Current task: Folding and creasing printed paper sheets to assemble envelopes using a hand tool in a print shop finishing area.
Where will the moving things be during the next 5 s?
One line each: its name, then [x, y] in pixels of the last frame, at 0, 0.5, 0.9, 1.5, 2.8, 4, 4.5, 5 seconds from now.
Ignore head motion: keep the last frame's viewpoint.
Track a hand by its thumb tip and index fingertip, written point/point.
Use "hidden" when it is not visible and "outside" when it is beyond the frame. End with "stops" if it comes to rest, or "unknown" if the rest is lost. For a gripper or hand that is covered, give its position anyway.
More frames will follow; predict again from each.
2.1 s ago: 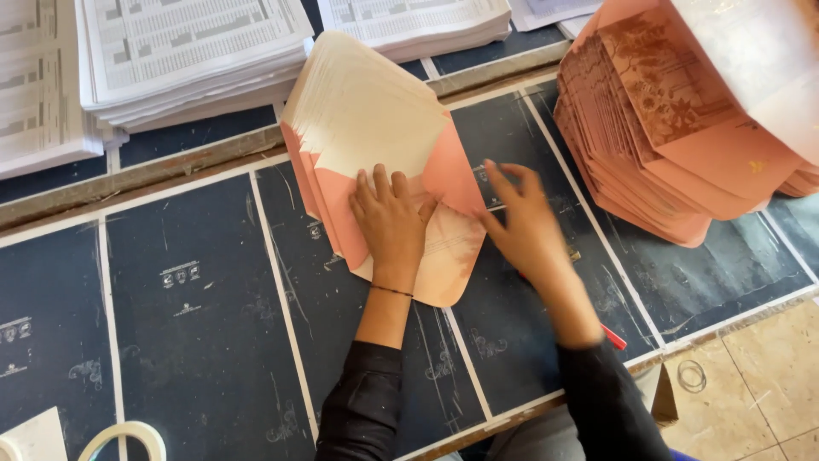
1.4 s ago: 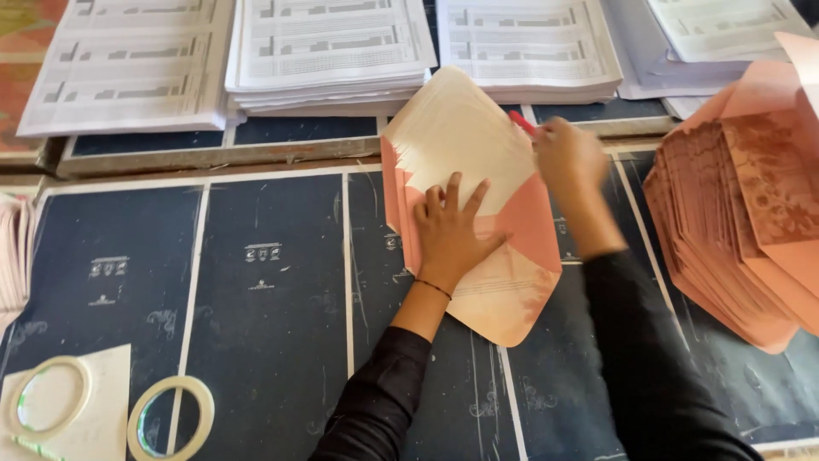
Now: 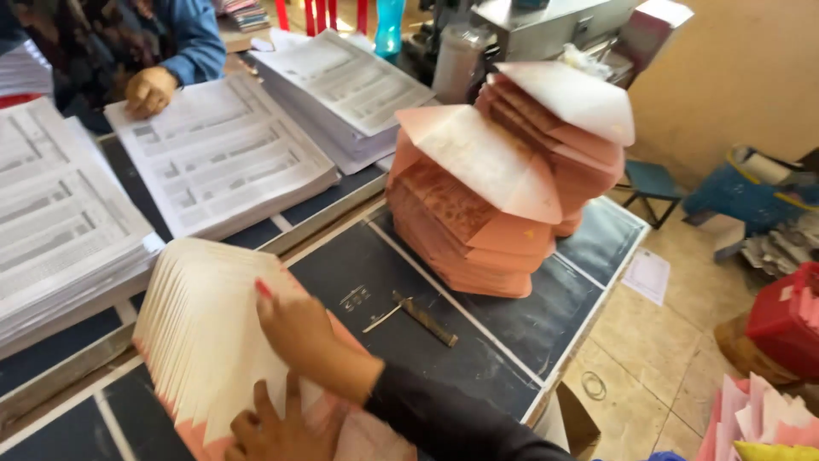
stack of pink and cream envelopes: [243, 378] [239, 376] [281, 392] [294, 398] [301, 379] hidden [320, 340] hidden
red creasing stick: [271, 300] [250, 282] [216, 337] [228, 351] [139, 398] [207, 347] [242, 375] [240, 396]
left hand: [339, 394]/[296, 374] [346, 415]/[296, 386] [358, 418]/[299, 367] [375, 442]/[317, 375] [370, 418]/[367, 394] unknown
right hand: [280, 313]/[262, 288] [257, 294]/[247, 283] [250, 319]/[216, 305] [291, 354]/[268, 328] [189, 351]/[189, 339] [235, 325]/[227, 314] [271, 353]/[269, 338] [281, 374]/[271, 361]

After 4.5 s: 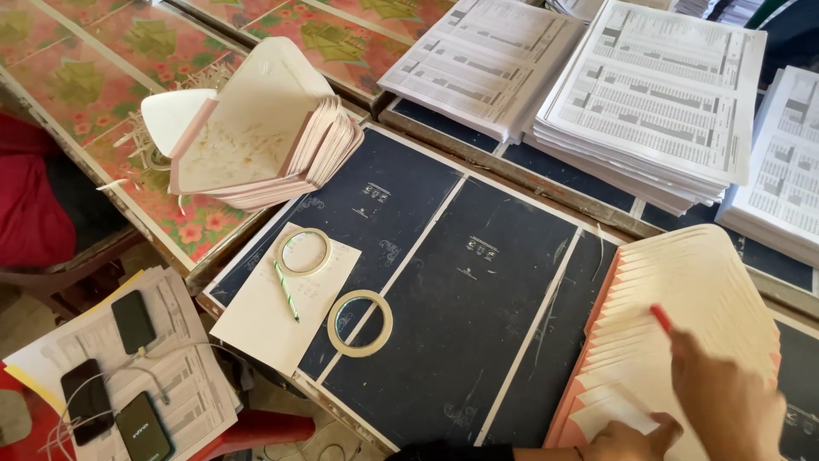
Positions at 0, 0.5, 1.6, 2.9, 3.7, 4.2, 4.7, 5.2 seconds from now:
stack of pink and cream envelopes: [672, 378] hidden [633, 423] [641, 433] [635, 436] [631, 433] [636, 432] [629, 436]
red creasing stick: [672, 333] [653, 341] [762, 332] outside outside stops
right hand: [677, 344]/[680, 334] [665, 363]/[663, 345] [761, 347]/[760, 341] outside outside outside outside outside

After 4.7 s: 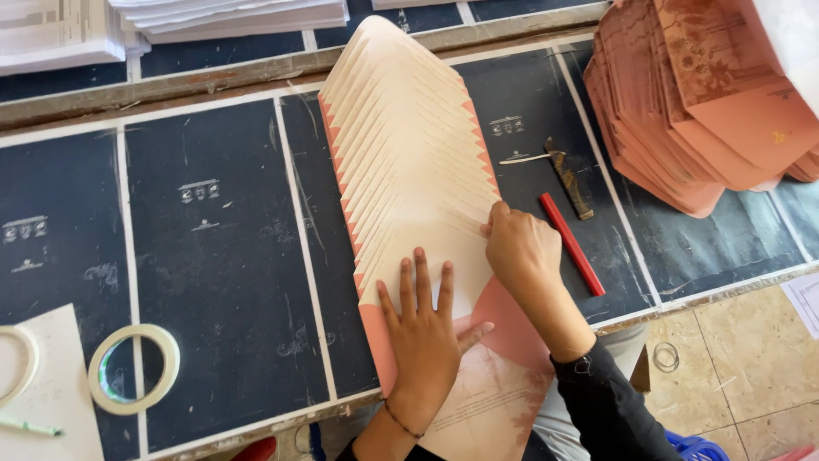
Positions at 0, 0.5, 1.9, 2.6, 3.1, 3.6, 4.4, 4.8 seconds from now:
stack of pink and cream envelopes: [425, 230] [423, 237] [424, 236] [431, 230] [432, 219] [431, 212] stops
red creasing stick: [572, 245] [572, 245] [572, 245] [567, 223] [402, 68] [375, 60] [432, 56] [426, 42]
left hand: [495, 323]/[448, 261] [491, 323]/[446, 262] [499, 326]/[453, 262] [505, 324]/[444, 262] [472, 307]/[442, 223] [474, 305]/[449, 224] [470, 302]/[440, 225] [470, 302]/[442, 224]
right hand: [494, 224]/[501, 232] [482, 223]/[490, 227] [492, 210]/[497, 217] [568, 241]/[579, 244] [404, 86]/[407, 72] [397, 75]/[399, 77] [439, 71]/[437, 75] [424, 66]/[437, 66]

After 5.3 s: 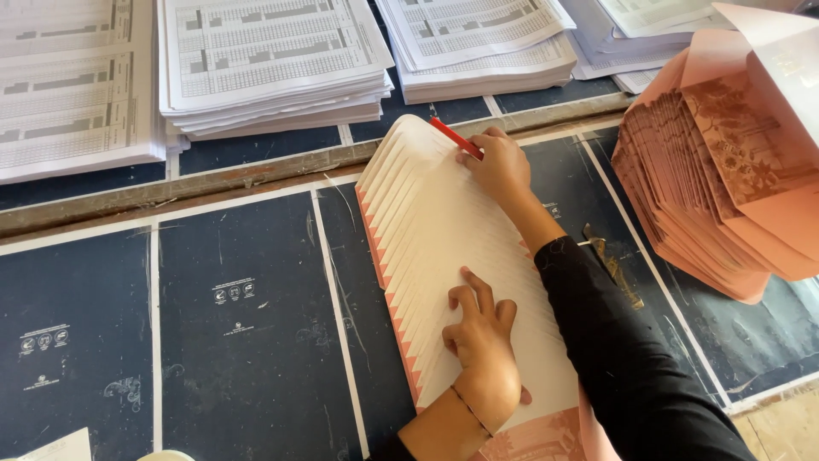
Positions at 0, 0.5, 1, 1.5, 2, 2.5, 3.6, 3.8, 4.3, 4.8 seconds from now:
red creasing stick: [462, 142] [459, 134] [466, 143] [550, 186] stops
dark wrapped metal blade: [613, 266] [613, 266] [613, 266] [599, 258] [562, 367] [531, 296] [583, 354] [580, 356] [584, 333] [549, 240]
bunch of white tape backing strips: hidden hidden hidden hidden [541, 357] [516, 289] [549, 357] [549, 361] [563, 335] [475, 221]
left hand: [523, 400]/[487, 313] [523, 397]/[490, 309] [526, 406]/[492, 313] [525, 404]/[493, 321] [531, 404]/[483, 285] [534, 407]/[482, 284] stops
right hand: [460, 151]/[466, 160] [454, 151]/[465, 144] [467, 157]/[471, 151] [597, 274]/[608, 251] [567, 388]/[557, 351] [527, 305]/[531, 281] [584, 372]/[577, 336] [577, 378]/[573, 342] [587, 347]/[582, 314] [502, 227]/[499, 210]

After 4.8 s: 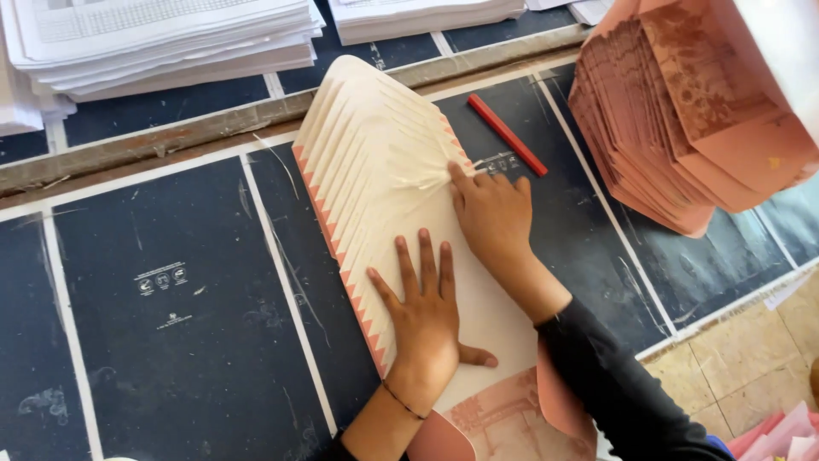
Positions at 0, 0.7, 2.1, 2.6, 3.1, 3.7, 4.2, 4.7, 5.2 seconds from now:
stack of pink and cream envelopes: [425, 262] [422, 261] [435, 257] [436, 259] [432, 262] [429, 269] [433, 278] [431, 285] [438, 285]
dark wrapped metal blade: [506, 198] [450, 59] hidden hidden hidden hidden hidden hidden hidden
bunch of white tape backing strips: [429, 179] [407, 52] [372, 277] [380, 297] [339, 223] [435, 348] [363, 330] [480, 197] [384, 365]
left hand: [500, 365]/[443, 242] [500, 366]/[442, 243] [495, 355]/[471, 292] [479, 334]/[480, 320] [486, 379]/[480, 371] [489, 378]/[479, 372] [497, 425]/[477, 391] [493, 407]/[477, 381] [476, 414]/[477, 393]
right hand: [457, 183]/[453, 165] [442, 62]/[436, 37] [413, 257]/[377, 240] [415, 279]/[379, 264] [378, 210]/[351, 187] [463, 326]/[430, 310] [401, 316]/[377, 297] [506, 213]/[489, 180] [406, 346]/[374, 339]

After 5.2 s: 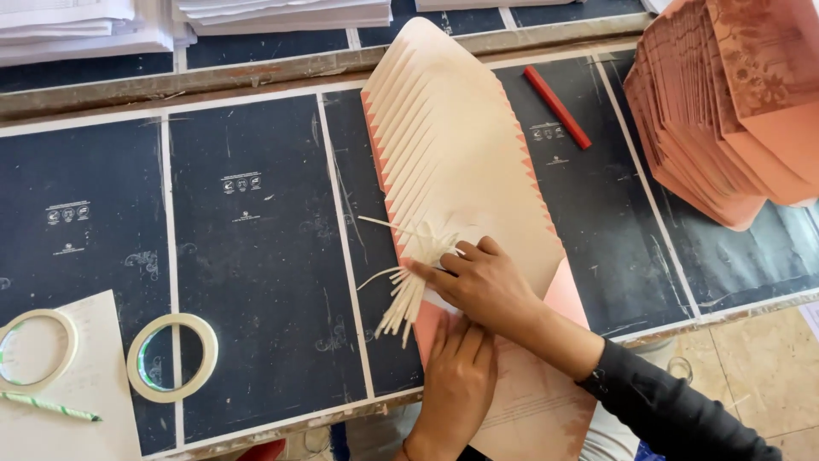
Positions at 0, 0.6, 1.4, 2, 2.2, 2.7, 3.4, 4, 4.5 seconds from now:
stack of pink and cream envelopes: [471, 224] [473, 234] [467, 229] [471, 227] [475, 224] [473, 230] [473, 213] [523, 234] [530, 296]
dark wrapped metal blade: hidden [808, 293] [620, 249] [466, 214] [384, 224] [546, 61] [598, 64] stops
bunch of white tape backing strips: [412, 284] [789, 255] hidden hidden hidden hidden hidden hidden hidden
single white tape backing strip: [384, 223] [384, 223] [384, 223] [384, 223] [378, 200] hidden hidden hidden hidden
left hand: [488, 342]/[491, 324] [558, 359]/[489, 294] [538, 324]/[483, 278] [547, 324]/[494, 280] [544, 325]/[505, 281] [549, 332]/[490, 276] [548, 326]/[491, 269] [516, 368]/[498, 286] [460, 416]/[480, 334]
right hand: [434, 273]/[407, 259] [795, 282]/[812, 254] [705, 344]/[711, 357] [489, 225]/[456, 199] [393, 222]/[393, 226] [544, 74]/[557, 47] [531, 71]/[504, 85] [604, 177]/[649, 137] [673, 283]/[728, 265]

